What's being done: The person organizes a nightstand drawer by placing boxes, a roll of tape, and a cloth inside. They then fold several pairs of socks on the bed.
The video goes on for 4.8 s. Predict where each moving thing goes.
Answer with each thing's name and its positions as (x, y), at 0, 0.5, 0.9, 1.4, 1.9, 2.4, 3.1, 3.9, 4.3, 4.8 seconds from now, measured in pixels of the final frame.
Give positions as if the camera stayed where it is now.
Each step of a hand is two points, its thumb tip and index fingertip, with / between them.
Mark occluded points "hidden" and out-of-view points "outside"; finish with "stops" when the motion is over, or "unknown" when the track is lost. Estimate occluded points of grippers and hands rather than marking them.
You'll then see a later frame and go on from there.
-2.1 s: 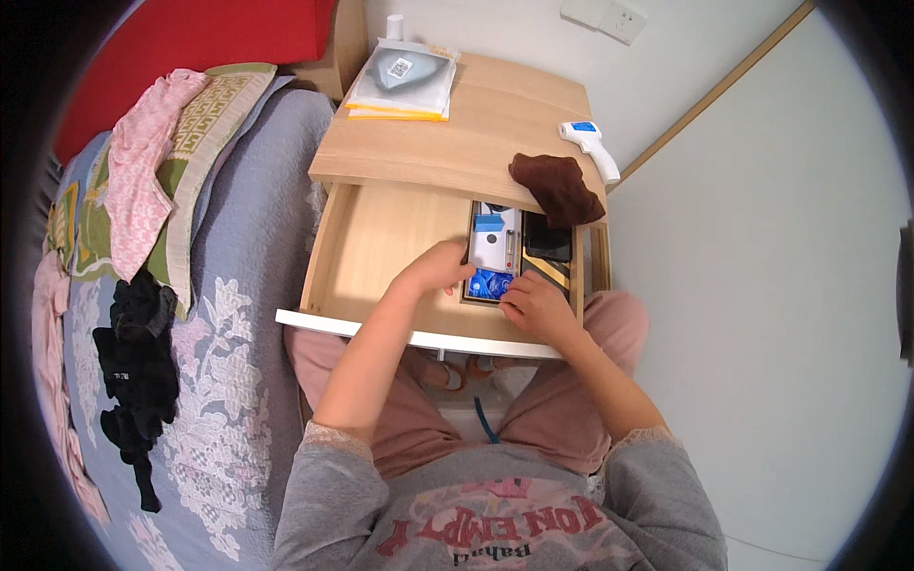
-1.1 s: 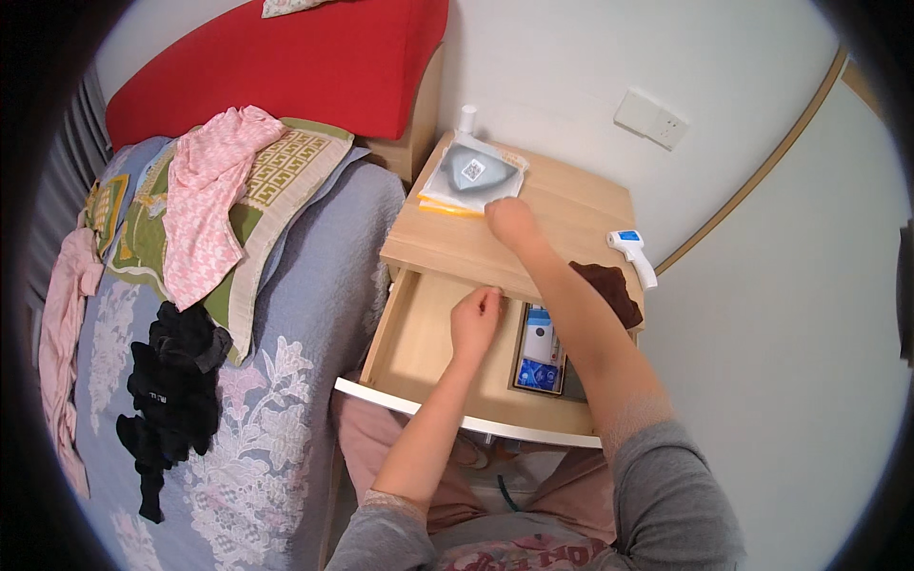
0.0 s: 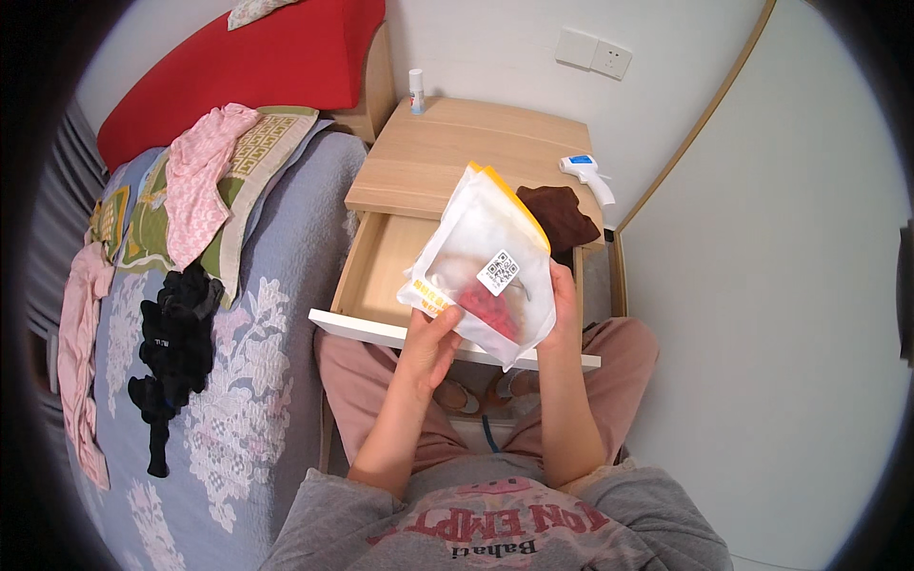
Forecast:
frosted zip bags with yellow edge: (483, 266) (470, 271) (462, 307) (408, 273) (407, 234) (415, 234) stops
white and blue infrared thermometer: (588, 174) (588, 174) (588, 174) (588, 174) (588, 174) (588, 174) (611, 159) (503, 260) (498, 247) (498, 247)
brown cloth: (561, 216) (561, 216) (561, 216) (561, 216) (561, 216) (561, 216) (561, 216) (561, 216) (543, 208) (409, 180)
left hand: (454, 306)/(449, 272) (451, 315)/(427, 276) (444, 323)/(423, 290) (420, 333)/(411, 327) (434, 348)/(413, 331) (434, 348)/(412, 331) (430, 344)/(407, 331) (432, 343)/(410, 332) (431, 346)/(407, 331) (443, 354)/(414, 332)
right hand: (550, 260)/(526, 247) (555, 283)/(534, 255) (475, 334)/(477, 288) (435, 310)/(403, 282) (436, 236)/(414, 224) (455, 251)/(444, 241) (609, 173)/(612, 170) (517, 286)/(516, 266) (556, 206)/(555, 183) (389, 185)/(384, 171)

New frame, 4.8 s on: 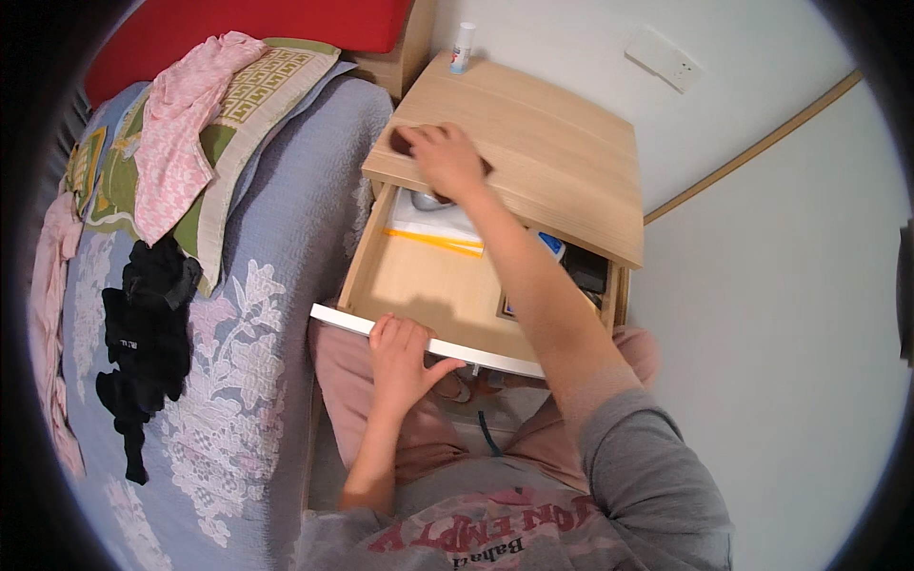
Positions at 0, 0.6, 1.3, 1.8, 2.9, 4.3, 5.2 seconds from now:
brown cloth: (436, 150) (551, 152) (583, 168) (595, 187) (553, 231) (441, 156) (441, 156)
white stool with teal strap: (484, 431) (484, 431) (484, 431) (481, 492) (479, 520) hidden hidden
pair of dark gray socks: (181, 281) (181, 281) (181, 281) (181, 281) (181, 281) (181, 281) (257, 294)
left hand: (461, 364)/(430, 336) (445, 356)/(411, 329) (449, 308)/(435, 287) (495, 449)/(472, 462) (196, 414)/(177, 402) (181, 432)/(158, 421) (150, 349)/(133, 332)
right hand: (412, 153)/(407, 135) (540, 146)/(539, 128) (571, 163)/(578, 140) (591, 183)/(594, 160) (554, 202)/(564, 189) (212, 439)/(205, 438) (258, 286)/(261, 319)

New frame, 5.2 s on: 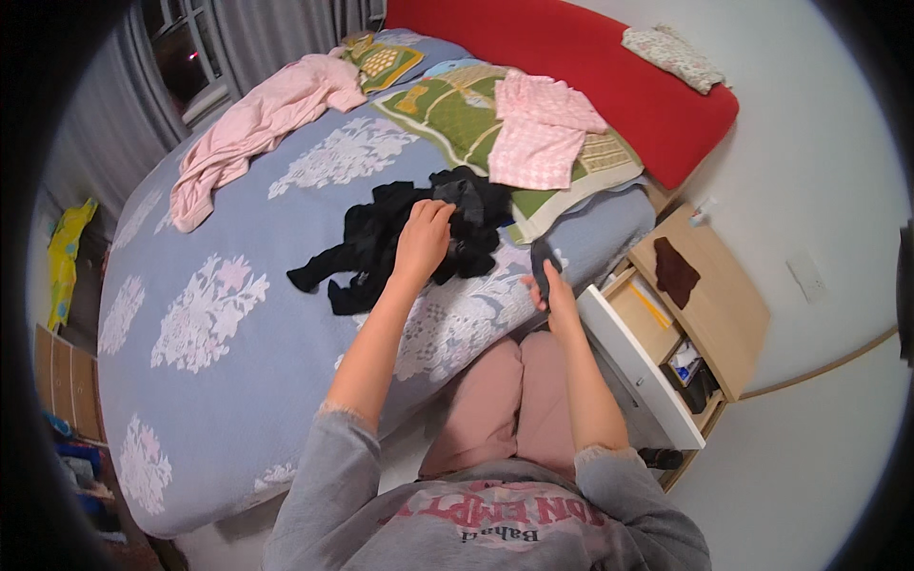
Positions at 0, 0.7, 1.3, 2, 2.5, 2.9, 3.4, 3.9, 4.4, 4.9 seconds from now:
pair of dark gray socks: (543, 267) (555, 354) (608, 373) (576, 378) (515, 361) (499, 370) (550, 351) (560, 339) (537, 346) (547, 355)
left hand: (448, 229)/(452, 208) (532, 336)/(533, 318) (543, 385)/(543, 364) (511, 338)/(516, 323) (444, 341)/(456, 317) (420, 374)/(448, 338) (485, 333)/(522, 351) (468, 330)/(486, 315) (541, 355)/(532, 346) (544, 354)/(541, 353)
right hand: (546, 264)/(526, 282) (583, 366)/(561, 334) (652, 371)/(639, 362) (608, 410)/(602, 408) (585, 343)/(570, 348) (559, 332)/(555, 338) (559, 342)/(546, 327) (588, 331)/(556, 323) (596, 337)/(569, 314) (596, 320)/(584, 316)

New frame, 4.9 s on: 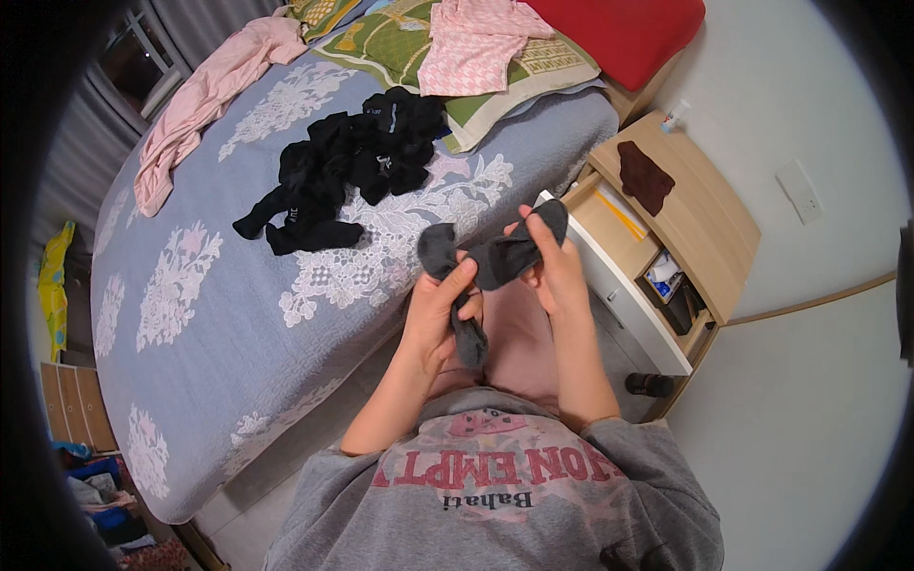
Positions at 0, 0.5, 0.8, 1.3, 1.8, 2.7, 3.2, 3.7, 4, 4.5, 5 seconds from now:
pair of dark gray socks: (481, 266) (459, 265) (446, 262) (476, 261) (480, 291) (491, 243) (448, 264) (449, 255) (456, 257) (491, 261) (486, 273)
left hand: (465, 261)/(464, 261) (458, 256)/(470, 255) (456, 252)/(463, 240) (430, 237)/(453, 230) (481, 275)/(490, 263) (453, 254)/(487, 260) (464, 264)/(465, 247) (458, 264)/(452, 245) (472, 271)/(463, 249) (462, 268)/(481, 247) (489, 292)/(482, 252)
right hand: (535, 223)/(526, 221) (493, 275)/(489, 266) (484, 323)/(473, 313) (530, 246)/(529, 229) (495, 289)/(492, 272) (504, 280)/(484, 256) (492, 316)/(481, 296) (482, 295)/(480, 252) (482, 292)/(485, 260) (495, 276)/(507, 247) (495, 294)/(489, 253)

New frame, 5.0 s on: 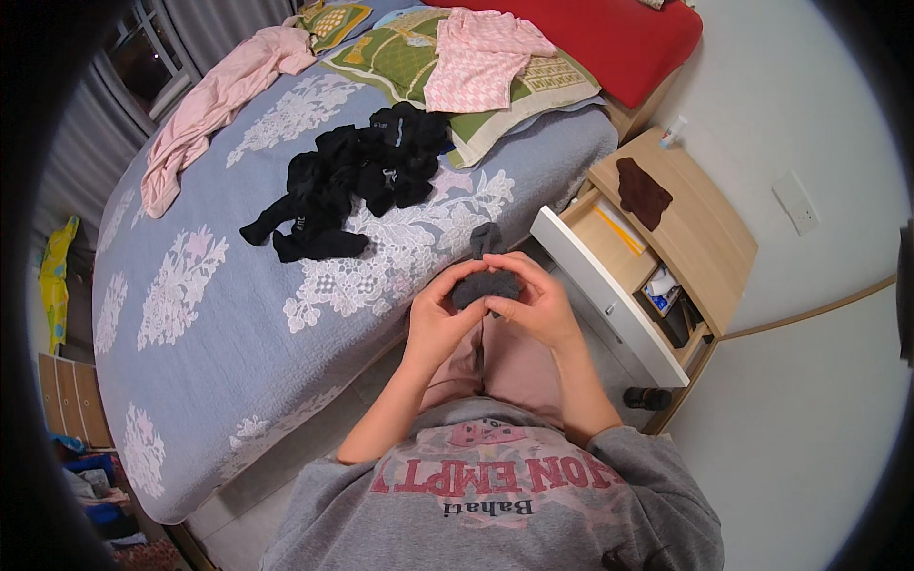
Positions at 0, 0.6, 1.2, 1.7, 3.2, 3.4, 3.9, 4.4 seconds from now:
pair of dark gray socks: (486, 284) (522, 320) (498, 299) (493, 264) (535, 306) (549, 289) (591, 314) (615, 306)
left hand: (488, 303)/(482, 264) (451, 282)/(493, 301) (439, 286)/(471, 292) (489, 275)/(486, 269) (523, 290)/(526, 295) (546, 283)/(541, 288) (585, 308)/(587, 299) (591, 287)/(597, 295)
right hand: (494, 305)/(488, 265) (571, 302)/(560, 293) (524, 282)/(524, 261) (506, 271)/(510, 243) (556, 284)/(544, 269) (569, 292)/(564, 274) (609, 313)/(601, 311) (628, 293)/(617, 292)

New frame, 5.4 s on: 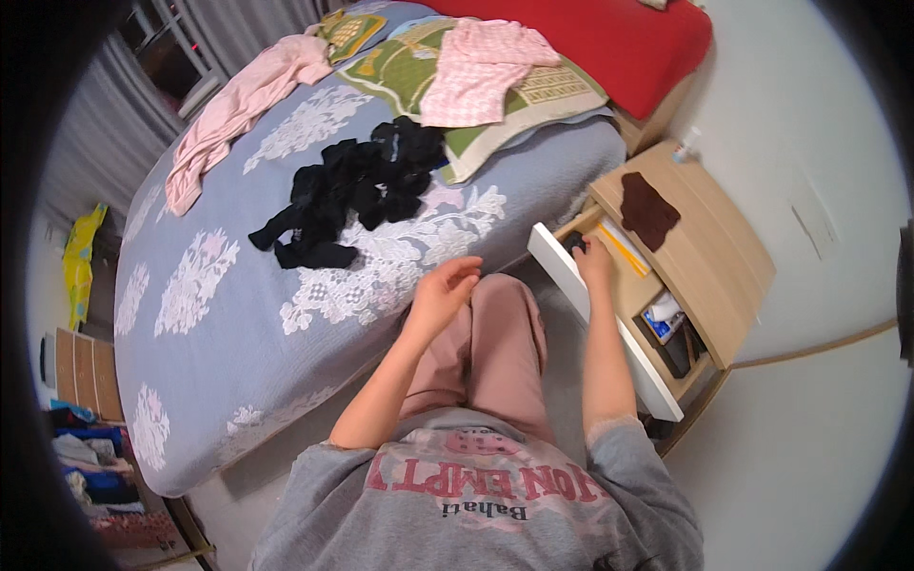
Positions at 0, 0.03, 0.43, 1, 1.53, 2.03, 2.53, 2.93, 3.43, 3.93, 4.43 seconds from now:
black sock with white lettering: (370, 205) (370, 205) (362, 208) (346, 275) (353, 281) (370, 294) (361, 275) (323, 279) (323, 279) (323, 279) (347, 273)
black sock with white lettering: (402, 204) (402, 204) (402, 204) (402, 204) (402, 204) (402, 204) (401, 206) (389, 230) (378, 293) (399, 325) (373, 286)
left hand: (471, 277)/(475, 259) (453, 270)/(455, 252) (373, 227)/(371, 216) (364, 292)/(354, 286) (323, 304)/(337, 286) (352, 307)/(349, 294) (334, 299)/(336, 295) (340, 301)/(325, 282) (355, 298)/(365, 277) (358, 328)/(362, 326) (344, 291)/(331, 282)
right hand: (581, 247)/(589, 240) (579, 248)/(584, 243) (556, 243)/(555, 236) (402, 269)/(405, 225) (436, 274)/(434, 250) (433, 272)/(428, 261) (418, 223)/(425, 206) (395, 226)/(409, 225) (428, 290)/(417, 271) (442, 287)/(434, 283) (411, 272)/(424, 243)

